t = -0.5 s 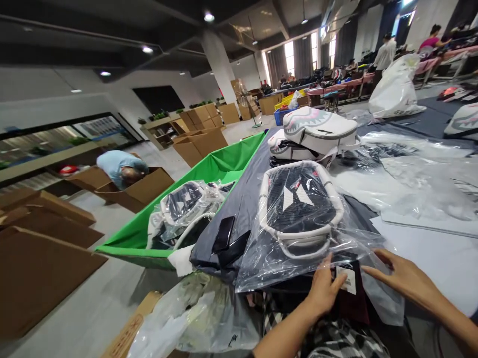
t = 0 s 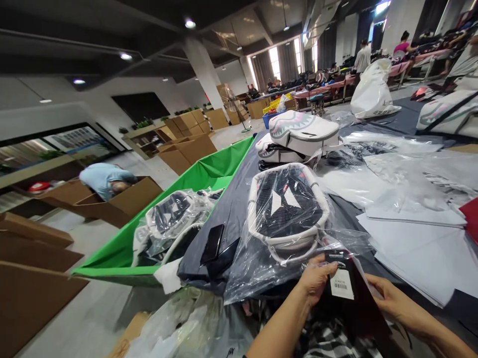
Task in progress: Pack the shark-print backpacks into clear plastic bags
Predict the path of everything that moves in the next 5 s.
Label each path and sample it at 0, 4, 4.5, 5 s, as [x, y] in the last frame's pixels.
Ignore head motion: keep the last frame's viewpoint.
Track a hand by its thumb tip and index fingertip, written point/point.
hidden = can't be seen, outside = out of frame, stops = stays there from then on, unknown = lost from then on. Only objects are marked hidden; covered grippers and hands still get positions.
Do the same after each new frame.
clear plastic bag: [290, 234] [302, 242] [298, 237] [296, 230]
left hand: [341, 265]/[341, 259] [232, 274]/[238, 281] [236, 307]/[246, 298] [237, 257]/[241, 259]

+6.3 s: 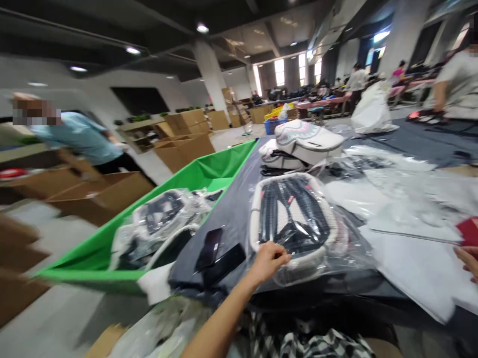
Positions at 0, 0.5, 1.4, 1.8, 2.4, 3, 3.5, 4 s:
black and white shark-print backpack: [293, 221] [292, 224] [288, 221] [283, 221] [287, 226] stops
clear plastic bag: [300, 231] [293, 232] [296, 230] [290, 229] [292, 232] stops
left hand: [287, 258]/[282, 268] [292, 253]/[277, 265] [287, 255]/[281, 264] [287, 254]/[281, 264] [264, 259]/[264, 261] [268, 254]/[260, 258] unknown

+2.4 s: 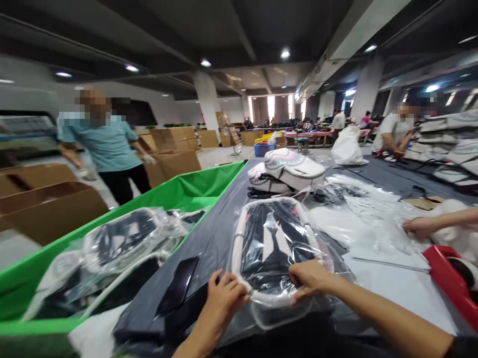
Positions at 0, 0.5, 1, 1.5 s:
right hand: [296, 301]/[298, 284] [392, 273]/[393, 280] unknown

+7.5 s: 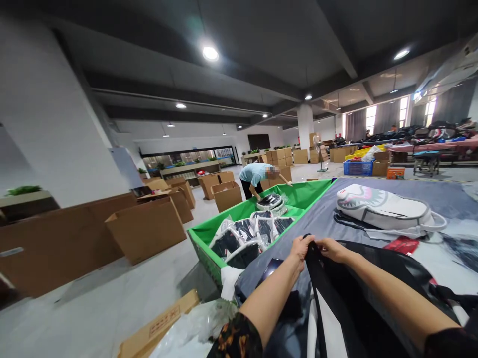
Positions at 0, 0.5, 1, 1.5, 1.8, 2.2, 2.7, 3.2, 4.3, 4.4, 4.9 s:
black and white shark-print backpack: [366, 303] [377, 319] [387, 327] [397, 335] [402, 323] [390, 321] [395, 328] [384, 336] outside outside [384, 342]
left hand: [317, 234]/[314, 242] [325, 226]/[318, 239] unknown
right hand: [317, 249]/[314, 251] [344, 283]/[354, 289] unknown

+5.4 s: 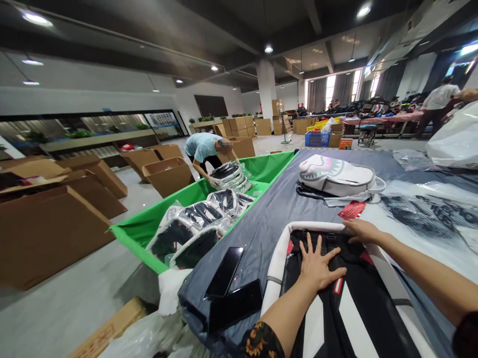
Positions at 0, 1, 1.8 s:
black and white shark-print backpack: [336, 293] [337, 305] [333, 296]
left hand: [348, 270]/[339, 248] outside/[347, 356] [330, 302]/[333, 275]
right hand: [351, 239]/[342, 228] [334, 289]/[324, 272] [329, 357]/[320, 351]

